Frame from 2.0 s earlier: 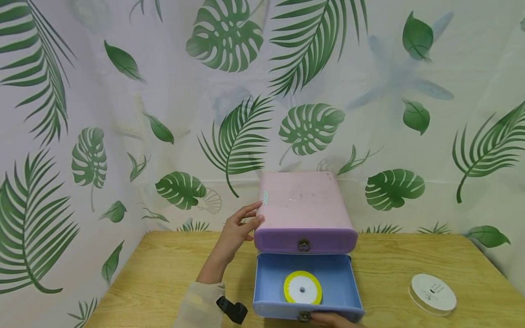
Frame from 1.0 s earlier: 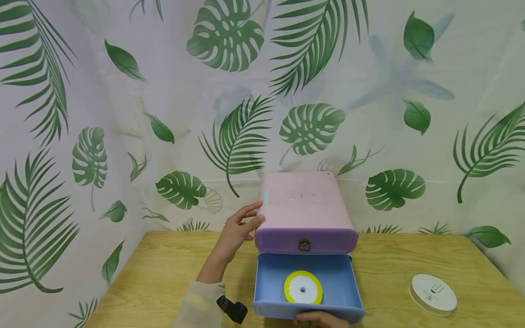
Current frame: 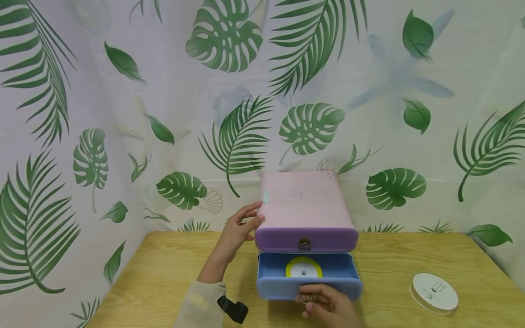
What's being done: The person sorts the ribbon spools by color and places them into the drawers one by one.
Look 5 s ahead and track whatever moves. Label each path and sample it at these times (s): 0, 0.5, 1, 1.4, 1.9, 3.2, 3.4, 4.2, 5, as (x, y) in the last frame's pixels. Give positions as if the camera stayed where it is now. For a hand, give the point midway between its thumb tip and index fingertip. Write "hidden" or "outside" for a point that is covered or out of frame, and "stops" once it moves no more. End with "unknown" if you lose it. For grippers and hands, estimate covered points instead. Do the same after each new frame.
blue plastic drawer: (308, 282) (306, 268) (305, 262) stops
right hand: (307, 285) (305, 268) (305, 260) (306, 257) (311, 265) (310, 277) (308, 278) (301, 277) (302, 280)

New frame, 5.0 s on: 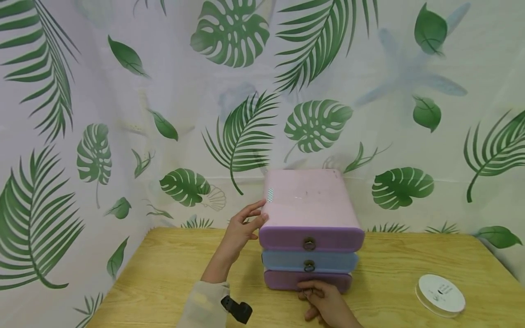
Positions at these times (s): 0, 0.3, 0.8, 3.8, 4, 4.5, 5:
purple plastic drawer: (308, 282) (309, 285) (310, 294) (311, 305) stops
right hand: (306, 279) (306, 286) (308, 298) (407, 270) (411, 268) (422, 268) (425, 276)

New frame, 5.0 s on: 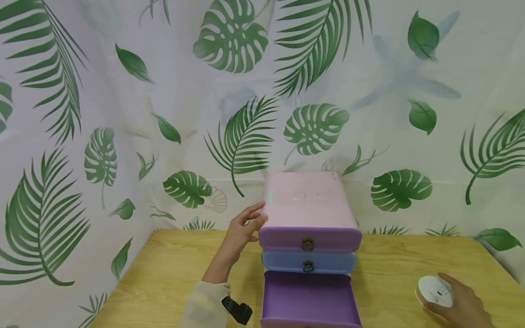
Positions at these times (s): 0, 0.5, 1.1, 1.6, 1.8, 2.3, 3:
white ribbon spool: (438, 294) (434, 296) (409, 287) (376, 290) (362, 291) (335, 295) (318, 297)
right hand: (425, 278) (424, 282) (402, 273) (373, 279) (360, 280) (335, 284) (319, 287)

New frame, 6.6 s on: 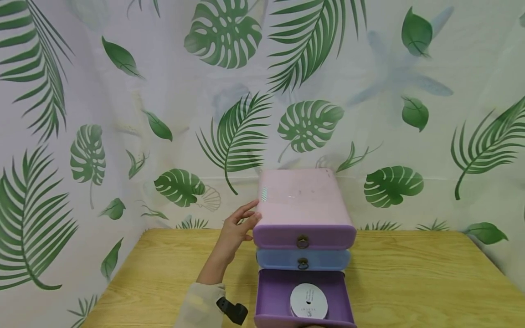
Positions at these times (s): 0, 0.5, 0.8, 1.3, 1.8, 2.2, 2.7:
purple plastic drawer: (304, 302) (304, 298) (304, 296) (304, 292) (303, 283) (303, 279) (302, 278)
white ribbon spool: (308, 302) (308, 302) (308, 293) (308, 280) hidden hidden hidden

